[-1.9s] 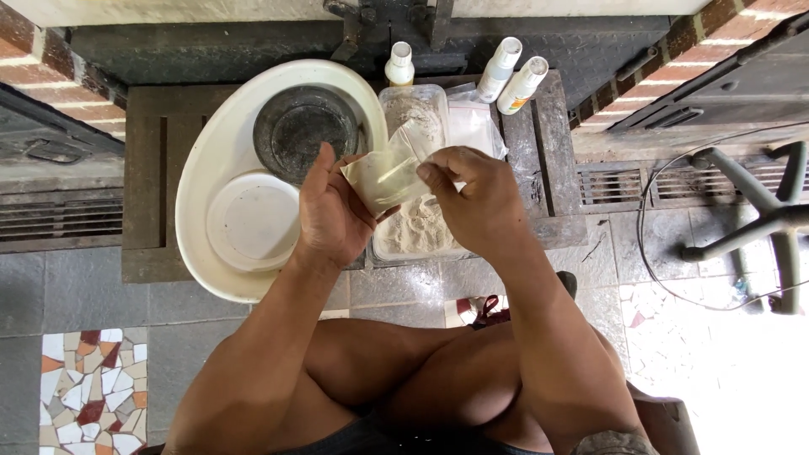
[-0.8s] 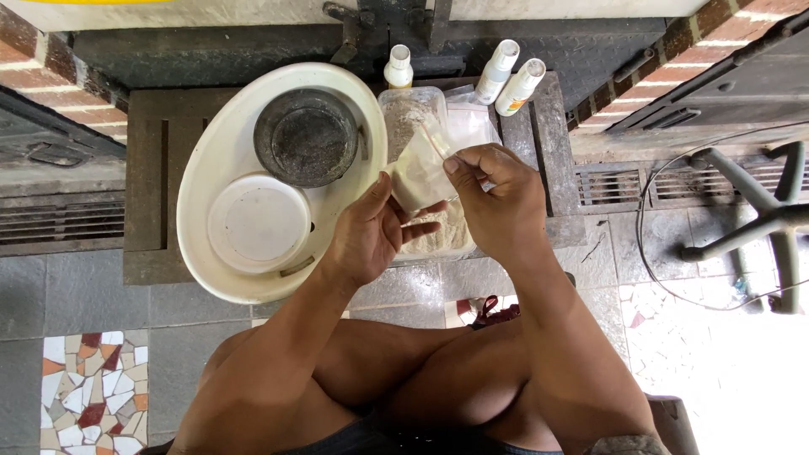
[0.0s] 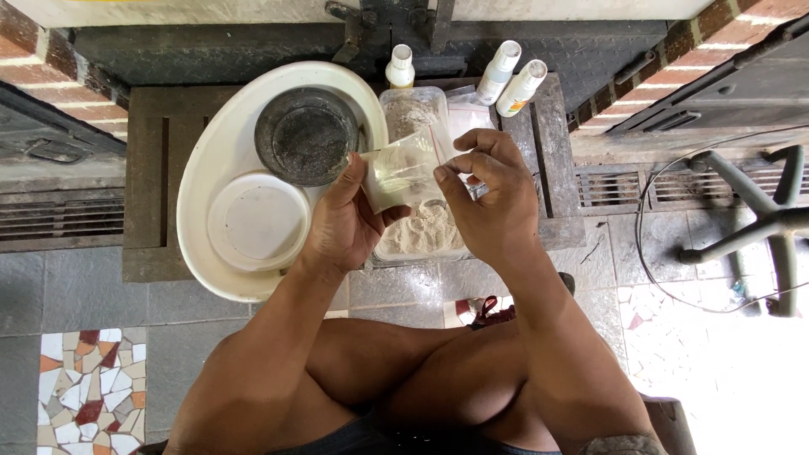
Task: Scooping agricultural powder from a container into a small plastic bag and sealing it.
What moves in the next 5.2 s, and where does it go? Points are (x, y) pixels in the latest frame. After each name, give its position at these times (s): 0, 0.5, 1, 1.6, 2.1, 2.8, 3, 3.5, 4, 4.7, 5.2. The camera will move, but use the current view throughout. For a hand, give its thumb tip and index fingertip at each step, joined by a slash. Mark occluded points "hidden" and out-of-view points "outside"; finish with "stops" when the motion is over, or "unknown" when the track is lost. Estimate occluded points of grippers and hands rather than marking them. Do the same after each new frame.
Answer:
small clear zip bag of powder: (403, 172) (404, 175) (403, 179) (403, 189) (398, 177) (394, 175) (394, 173) (394, 174) (392, 175) (391, 176) (391, 181)
metal spoon: hidden hidden hidden hidden (467, 189) (447, 191) (446, 184) (444, 194) (452, 190) (487, 167) (523, 148)
left hand: (352, 152)/(390, 154) (349, 152)/(384, 159) (348, 150)/(381, 162) (355, 154)/(385, 165) (342, 146)/(371, 158) (340, 147)/(369, 158) (340, 146)/(368, 157) (339, 145)/(368, 158) (339, 146)/(366, 159) (337, 147)/(366, 161) (345, 146)/(365, 167)
right hand: (441, 170)/(444, 175) (441, 168)/(444, 171) (440, 197)/(434, 179) (445, 213)/(421, 187) (488, 176)/(509, 155) (446, 184)/(441, 184) (453, 174)/(450, 176) (459, 179)/(448, 185) (461, 176)/(458, 185) (513, 139)/(501, 156) (596, 110)/(574, 130)

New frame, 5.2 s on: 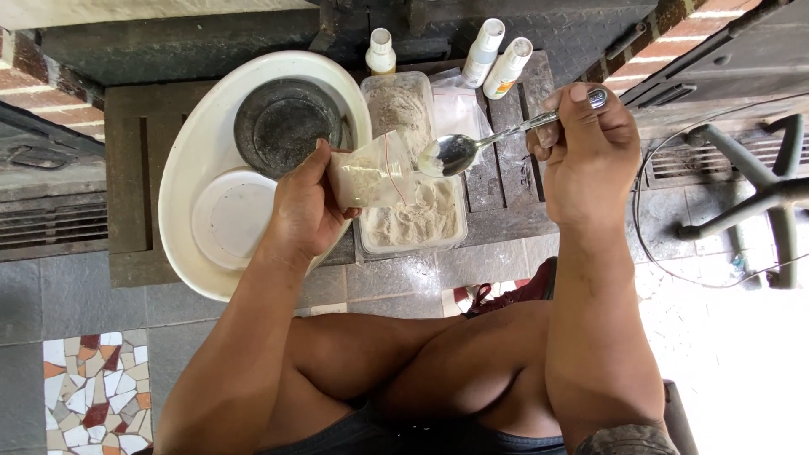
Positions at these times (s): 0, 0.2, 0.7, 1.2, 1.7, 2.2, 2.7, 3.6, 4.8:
small clear zip bag of powder: (373, 173) (374, 174) (383, 177) (394, 183) (344, 141) (354, 145) stops
metal spoon: (503, 133) (498, 134) (484, 140) (448, 159) (462, 147) (409, 182) (394, 185) (398, 209) (446, 192)
left hand: (323, 138)/(346, 160) (326, 140)/(347, 160) (331, 151)/(362, 161) (341, 163)/(375, 169) (282, 136)/(326, 138) (291, 135)/(333, 140) stops
right hand: (577, 89)/(555, 111) (564, 91)/(548, 113) (538, 107)/(509, 126) (481, 143)/(473, 154) (496, 125)/(479, 134) (425, 168)/(418, 172) (405, 175)/(402, 175) (408, 192)/(402, 196) (454, 173)/(449, 176)

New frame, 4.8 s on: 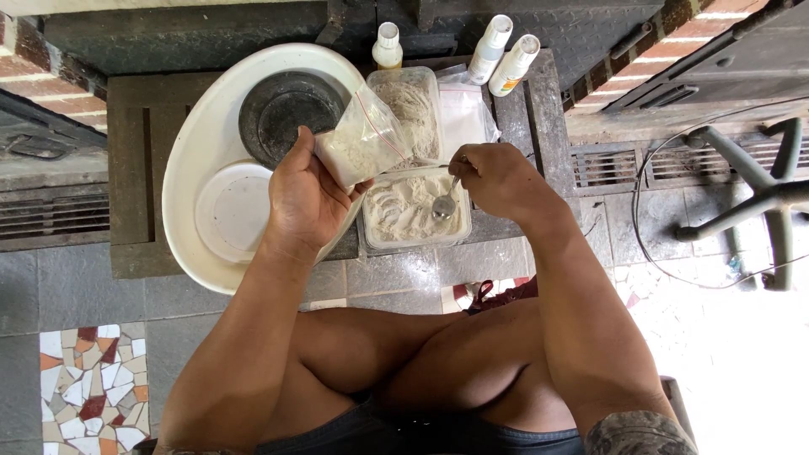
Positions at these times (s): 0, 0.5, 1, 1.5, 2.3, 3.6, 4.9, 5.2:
small clear zip bag of powder: (362, 139) (362, 139) (362, 139) (362, 138) (372, 163) (392, 175) (357, 140) (357, 138)
metal spoon: (453, 187) (458, 169) (452, 170) (445, 173) (512, 133) (467, 156) (409, 179) (404, 179)
left hand: (300, 127)/(340, 135) (299, 127)/(340, 134) (297, 127)/(340, 133) (298, 127)/(341, 134) (322, 134)/(348, 141) (337, 144)/(373, 159) (290, 123)/(335, 132) (289, 123)/(336, 131)
right hand: (462, 168)/(456, 171) (469, 149)/(465, 154) (466, 154)/(460, 160) (458, 158)/(451, 162) (563, 89)/(554, 107) (513, 144)/(496, 150) (423, 157)/(418, 163) (417, 162)/(413, 167)

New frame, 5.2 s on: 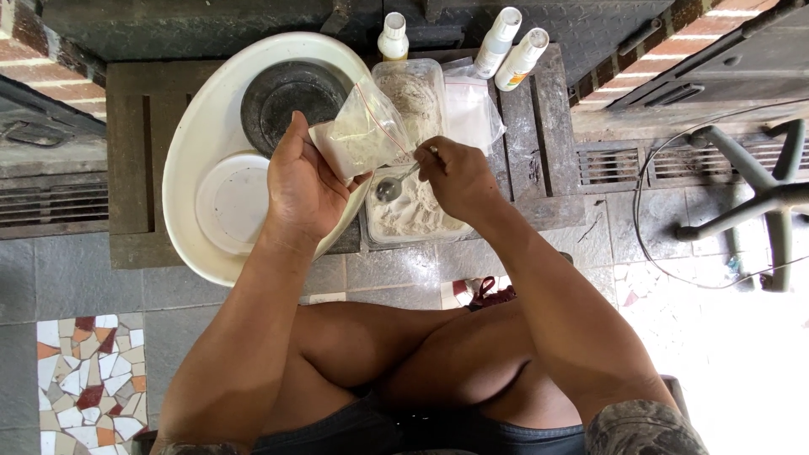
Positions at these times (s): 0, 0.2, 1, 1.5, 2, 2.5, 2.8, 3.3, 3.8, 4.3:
small clear zip bag of powder: (362, 130) (362, 131) (361, 132) (361, 134) (362, 134) (362, 134) (372, 150) (385, 165) (393, 166) (401, 173)
metal spoon: (407, 173) (403, 185) (438, 168) (447, 162) (443, 166) (450, 159) (490, 138) (508, 123) (498, 127) (477, 134)
left hand: (292, 113)/(339, 122) (294, 114)/(340, 123) (294, 113)/(341, 123) (294, 113)/(341, 122) (294, 112)/(341, 122) (294, 113)/(340, 125) (308, 116)/(348, 136) (334, 126)/(367, 137) (340, 131)/(374, 138) (346, 148)/(383, 159)
right hand: (421, 155)/(416, 161) (413, 166)/(410, 170) (450, 155)/(441, 157) (463, 147)/(455, 150) (455, 149)/(451, 156) (471, 143)/(460, 149) (536, 101)/(515, 118) (565, 85)/(553, 102) (552, 87)/(532, 111) (517, 120)/(506, 126)

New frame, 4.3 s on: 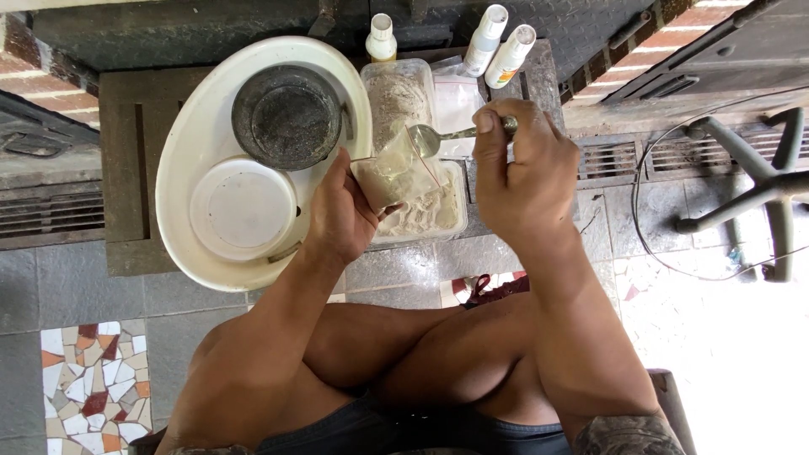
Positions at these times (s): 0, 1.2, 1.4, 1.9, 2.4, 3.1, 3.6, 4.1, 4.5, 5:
small clear zip bag of powder: (391, 173) (324, 126) (340, 130) (357, 138) (356, 138) (356, 139) (379, 169) (387, 171) stops
metal spoon: (459, 133) (476, 133) (446, 175) (454, 167) (451, 180) (464, 164) (507, 120) (495, 122) (479, 131) (466, 136)
left hand: (334, 150)/(372, 159) (259, 114)/(311, 106) (269, 113)/(320, 122) (287, 114)/(336, 129) (286, 112)/(335, 130) (285, 115)/(333, 132) (323, 132)/(361, 141) (328, 135)/(364, 145) (339, 151)/(373, 147) (336, 151)/(379, 149)
right hand: (498, 117)/(487, 123) (527, 117)/(501, 113) (467, 144)/(453, 154) (464, 140)/(457, 150) (457, 152)/(452, 161) (479, 139)/(469, 147) (562, 71)/(546, 93) (548, 77)/(532, 99) (521, 97)/(510, 108) (506, 112)/(501, 119)

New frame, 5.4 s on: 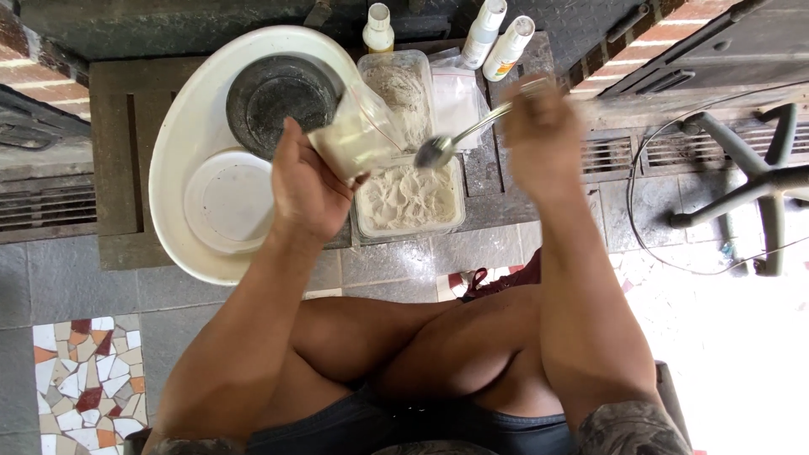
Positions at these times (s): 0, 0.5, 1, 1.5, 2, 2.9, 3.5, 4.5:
small clear zip bag of powder: (356, 135) (344, 122) (346, 124) (348, 127) (358, 143) (380, 159) (381, 158) (366, 138)
metal spoon: (478, 126) (399, 165) (416, 165) (427, 170) (467, 135) (483, 112) (468, 121) (445, 169)
left hand: (286, 122)/(347, 115) (266, 102)/(318, 120) (267, 104)/(320, 120) (269, 104)/(322, 122) (286, 112)/(331, 136) (318, 131)/(367, 130) (313, 133)/(365, 147) (290, 111)/(335, 132)
right hand: (516, 105)/(504, 97) (419, 142)/(410, 148) (438, 141)/(431, 149) (445, 145)/(438, 156) (504, 101)/(488, 118) (539, 73)/(519, 96) (520, 101)/(505, 108) (470, 131)/(479, 115)

